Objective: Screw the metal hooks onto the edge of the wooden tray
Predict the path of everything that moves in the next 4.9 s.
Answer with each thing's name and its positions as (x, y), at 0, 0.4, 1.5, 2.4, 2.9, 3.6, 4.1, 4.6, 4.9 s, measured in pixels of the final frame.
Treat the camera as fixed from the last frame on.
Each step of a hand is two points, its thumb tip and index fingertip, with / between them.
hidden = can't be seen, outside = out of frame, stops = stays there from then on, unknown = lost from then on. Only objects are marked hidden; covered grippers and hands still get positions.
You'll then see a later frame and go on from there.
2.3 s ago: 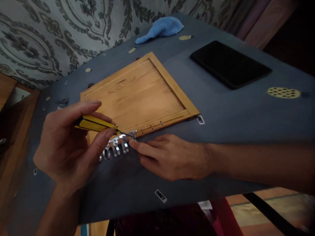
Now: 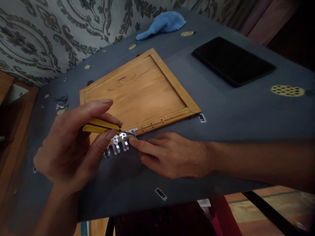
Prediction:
yellow and black screwdriver: (107, 128) (98, 124) (107, 126) (64, 124) (64, 128) (54, 124) (59, 124) (77, 122) (89, 122)
left hand: (113, 129)/(106, 100) (101, 127)/(80, 94) (112, 129)/(101, 101) (75, 119)/(47, 88) (64, 121)/(44, 94) (54, 122)/(41, 112) (57, 125)/(49, 117) (67, 119)/(69, 114) (81, 118)/(80, 114)
right hand: (142, 155)/(137, 150) (142, 155)/(136, 151) (141, 154)/(133, 146) (138, 159)/(141, 155) (142, 128)/(152, 135) (163, 75)/(184, 91) (162, 78)/(178, 90) (174, 62)/(189, 80) (174, 61)/(190, 79)

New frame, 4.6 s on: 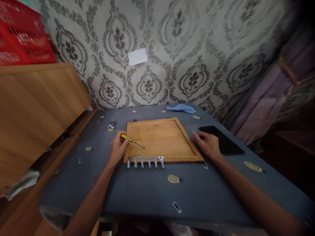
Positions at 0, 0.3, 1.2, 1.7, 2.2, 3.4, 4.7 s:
yellow and black screwdriver: (131, 140) (132, 142) (154, 140) (181, 133) (177, 142) (171, 145) (166, 143)
left hand: (129, 136)/(128, 133) (130, 138)/(128, 135) (155, 138)/(153, 137) (166, 167)/(162, 145) (193, 205)/(191, 205) (188, 194)/(188, 197) (186, 193)/(189, 196)
right hand: (193, 132)/(200, 142) (193, 132)/(200, 142) (158, 145)/(154, 136) (177, 131)/(177, 135) (174, 138)/(174, 139) (167, 146)/(168, 144) (162, 144)/(164, 145)

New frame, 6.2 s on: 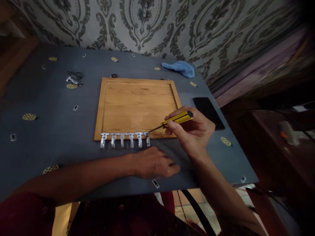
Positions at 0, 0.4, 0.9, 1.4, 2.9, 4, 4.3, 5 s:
yellow and black screwdriver: (172, 122) (170, 124) (169, 126) (167, 128) (175, 127) (169, 128) (181, 121) (182, 119)
right hand: (165, 121)/(170, 123) (164, 125)/(168, 128) (162, 127)/(166, 130) (160, 134)/(156, 123) (166, 129)/(164, 124) (161, 133)/(158, 127) (177, 122)/(170, 119) (176, 119)/(172, 116)

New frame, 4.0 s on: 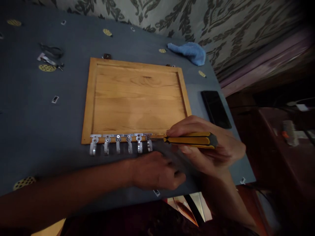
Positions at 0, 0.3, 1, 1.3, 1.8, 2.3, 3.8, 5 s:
yellow and black screwdriver: (185, 140) (207, 132) (204, 128) (190, 118) (168, 107) (165, 107) (161, 110) (161, 115)
silver metal hook: (48, 60) (48, 60) (48, 60) (48, 60) (48, 60) (48, 60) (42, 67) (52, 69)
left hand: (172, 171)/(170, 175) (170, 172)/(169, 176) (170, 175)/(167, 179) (172, 175)/(168, 178) (170, 178)/(168, 178) (111, 56)/(105, 44) (47, 72)/(39, 60) (57, 73)/(50, 62)
right hand: (172, 145)/(167, 135) (199, 133)/(188, 127) (194, 126)/(190, 121) (191, 115)/(191, 109) (175, 103)/(175, 97) (177, 101)/(174, 89) (167, 105)/(162, 101) (174, 110)/(163, 113)

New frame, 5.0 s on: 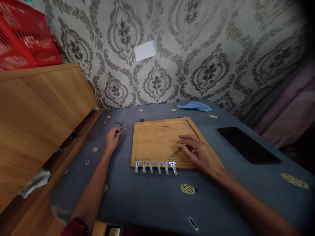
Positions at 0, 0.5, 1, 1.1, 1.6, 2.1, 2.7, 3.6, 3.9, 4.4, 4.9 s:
silver metal hook: (121, 130) (135, 135) (149, 139) (151, 142) (158, 148) (163, 156) (175, 157) (185, 169) stops
left hand: (122, 132)/(121, 128) (134, 135)/(133, 131) (146, 140)/(146, 137) (149, 142)/(149, 139) (154, 146)/(154, 147) (158, 152)/(159, 153) (162, 152)/(163, 151) (185, 180)/(179, 166) (184, 178)/(179, 167) (184, 176)/(179, 167) (184, 175)/(179, 166)

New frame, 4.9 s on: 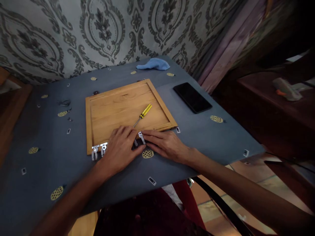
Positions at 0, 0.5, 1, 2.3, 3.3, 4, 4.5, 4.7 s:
left hand: (143, 143)/(139, 135) (143, 145)/(136, 136) (142, 144)/(137, 136) (146, 143)/(139, 135) (144, 142)/(141, 133) (143, 144)/(139, 136) (129, 140)/(125, 134) (111, 140)/(112, 136)
right hand: (147, 144)/(139, 137) (147, 143)/(139, 139) (148, 142)/(141, 140) (152, 139)/(146, 138) (151, 142)/(145, 137) (150, 144)/(141, 141) (151, 141)/(140, 139) (151, 140)/(140, 138)

